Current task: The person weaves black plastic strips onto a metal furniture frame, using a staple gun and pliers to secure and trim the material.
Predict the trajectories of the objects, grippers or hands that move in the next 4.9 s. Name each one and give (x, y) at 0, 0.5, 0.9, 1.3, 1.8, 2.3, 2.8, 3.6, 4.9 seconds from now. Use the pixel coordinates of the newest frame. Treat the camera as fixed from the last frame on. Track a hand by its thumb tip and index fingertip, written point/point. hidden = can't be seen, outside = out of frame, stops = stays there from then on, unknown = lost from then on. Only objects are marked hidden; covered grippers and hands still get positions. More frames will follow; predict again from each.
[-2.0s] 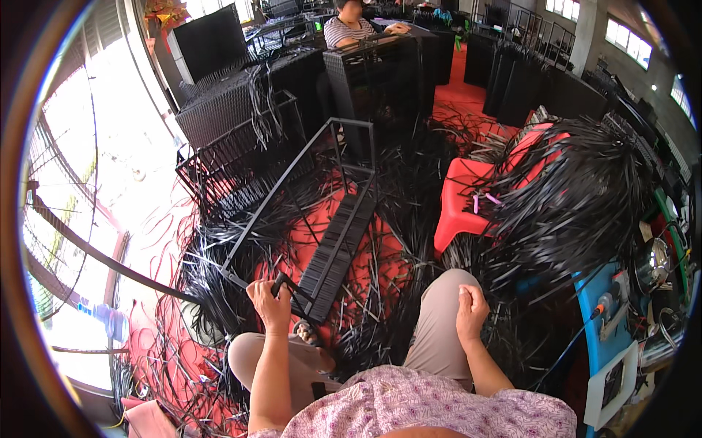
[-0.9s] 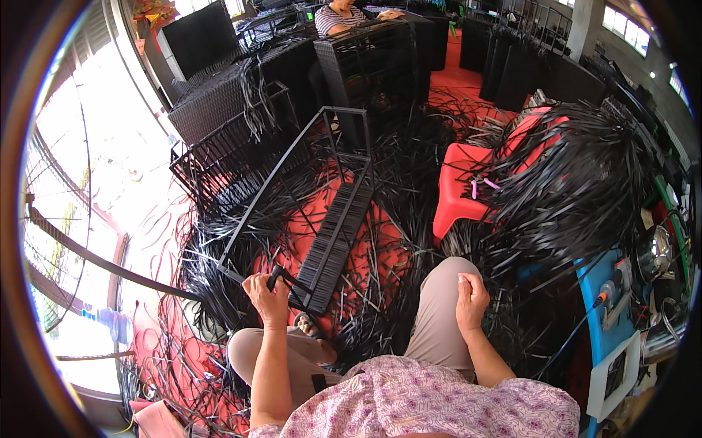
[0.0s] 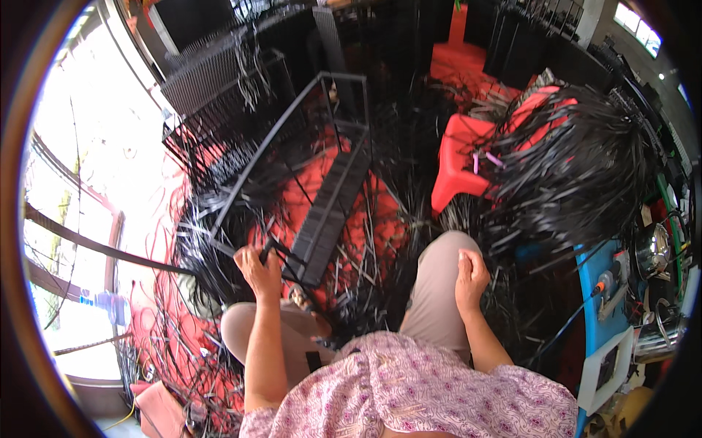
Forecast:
black metal furniture frame: (309, 181) (312, 182) (306, 181) (317, 186) (320, 188) (313, 185) (302, 201) (283, 201) (251, 187)
gray pneumatic staple gun: (615, 275) (615, 275) (615, 275) (615, 275) (615, 275) (613, 266) (635, 263) (331, 143) (245, 210)
long black plastic strip: (287, 253) (290, 253) (288, 254) (284, 252) (279, 250) (274, 248) (270, 242) (262, 240) (213, 214)
left hand: (271, 252)/(258, 249) (274, 249)/(265, 249) (271, 249)/(264, 250) (270, 248)/(263, 247) (256, 240)/(244, 240) (255, 242)/(246, 243) (256, 231)/(248, 232) (250, 228)/(241, 229) (217, 213)/(211, 213)
right hand: (464, 255)/(462, 254) (467, 254)/(465, 253) (464, 254)/(461, 252) (462, 254)/(459, 252) (585, 244)/(602, 240) (604, 262)/(610, 264) (631, 247)/(641, 236) (353, 164)/(356, 169) (250, 230)/(251, 223)

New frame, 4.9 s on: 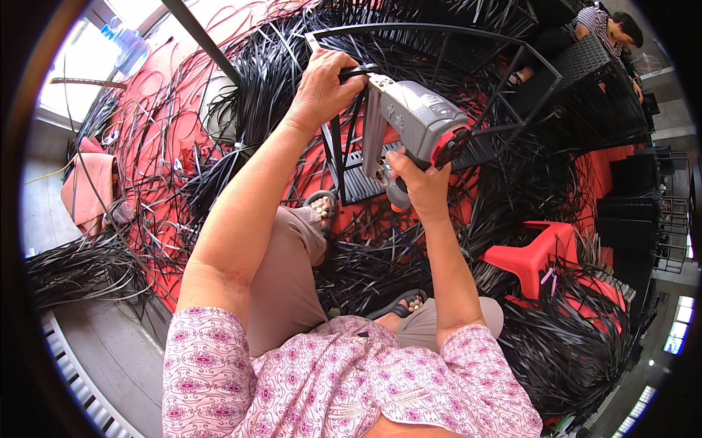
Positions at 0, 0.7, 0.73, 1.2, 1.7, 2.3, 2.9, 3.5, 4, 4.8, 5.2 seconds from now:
black metal furniture frame: (433, 104) (433, 103) (433, 103) (434, 104) (436, 106) (455, 141) (473, 175) (488, 257) (489, 229) (472, 223) (462, 228)
gray pneumatic staple gun: (411, 126) (410, 124) (410, 124) (410, 125) (420, 131) (603, 326) outside outside outside stops
long black plastic strip: (353, 72) (352, 72) (352, 72) (352, 72) (354, 77) hidden hidden hidden hidden hidden (415, 196)
left hand: (361, 78)/(352, 68) (361, 78)/(352, 68) (361, 78)/(352, 68) (360, 79)/(351, 68) (364, 85)/(353, 72) (368, 116)/(347, 107) (386, 165)/(366, 154) (355, 279)/(342, 275) (368, 232)/(363, 225) (372, 220)/(381, 189) (380, 203)/(387, 182)
right hand: (392, 154)/(399, 147) (389, 150)/(396, 143) (389, 150)/(396, 143) (389, 148)/(396, 147) (401, 154)/(408, 152) (587, 322)/(619, 302) (516, 435)/outside (521, 429)/outside (438, 216)/(434, 205) (374, 162)/(372, 169) (447, 205)/(429, 190)

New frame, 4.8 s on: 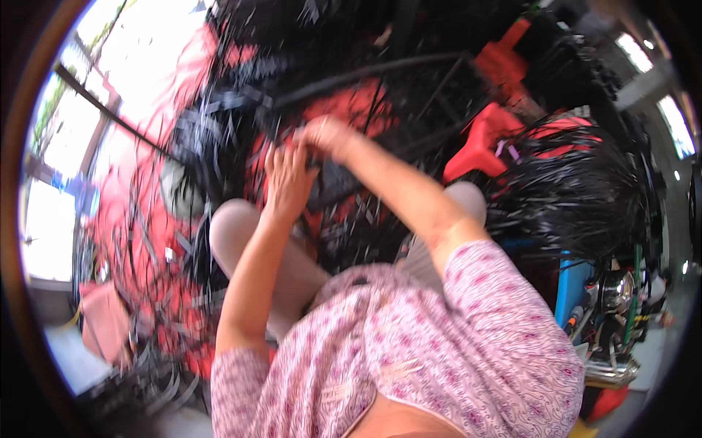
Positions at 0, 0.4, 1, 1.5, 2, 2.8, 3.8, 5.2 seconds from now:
long black plastic strip: hidden (318, 123) (306, 115) (326, 125) (308, 140) (318, 156) (304, 161) (275, 233)
left hand: (315, 170)/(304, 141) (312, 155)/(308, 138) (302, 117)/(299, 102) (302, 123)/(303, 106) (302, 140)/(304, 122) (312, 145)/(307, 145) (305, 148)/(292, 146) (313, 329)/(318, 331)
right hand: (295, 135)/(296, 140) (314, 95)/(306, 99) (650, 207)/(651, 203) (347, 121)/(350, 111) (311, 147)/(306, 154) (311, 164)/(314, 168) (298, 160)/(296, 170) (300, 133)/(299, 139)

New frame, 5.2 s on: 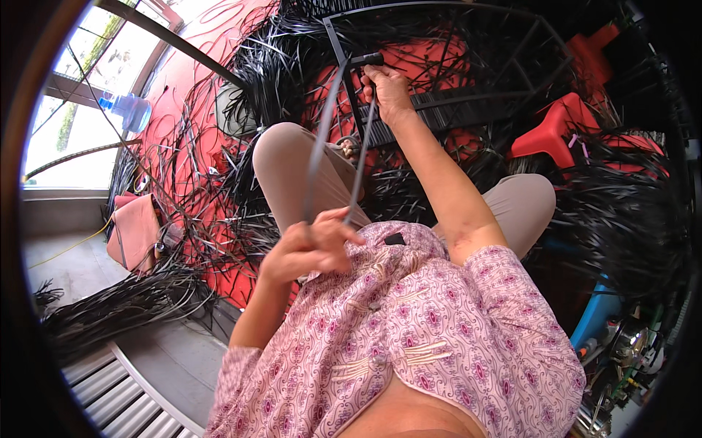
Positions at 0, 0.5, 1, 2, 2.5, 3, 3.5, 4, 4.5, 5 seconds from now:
long black plastic strip: (318, 159) (306, 78) (329, 198) (318, 190) (311, 184) (307, 161) (352, 69) (357, 85) (352, 121) (296, 224)
left hand: (330, 267)/(336, 270) (235, 264)/(253, 265) (322, 116)/(330, 109) (362, 66)/(357, 67) (361, 80)/(349, 80) (374, 48)/(356, 50) (354, 39)/(352, 44) (372, 105)/(388, 121) (300, 186)/(314, 216) (272, 327)/(284, 330)
right hand: (366, 65)/(363, 71) (366, 72)/(363, 76) (366, 85)/(363, 94) (366, 83)/(357, 94) (362, 86)/(352, 105) (369, 85)/(391, 69) (364, 69)/(370, 53) (354, 51)/(366, 35) (354, 33)/(365, 19) (339, 25)/(351, 13)

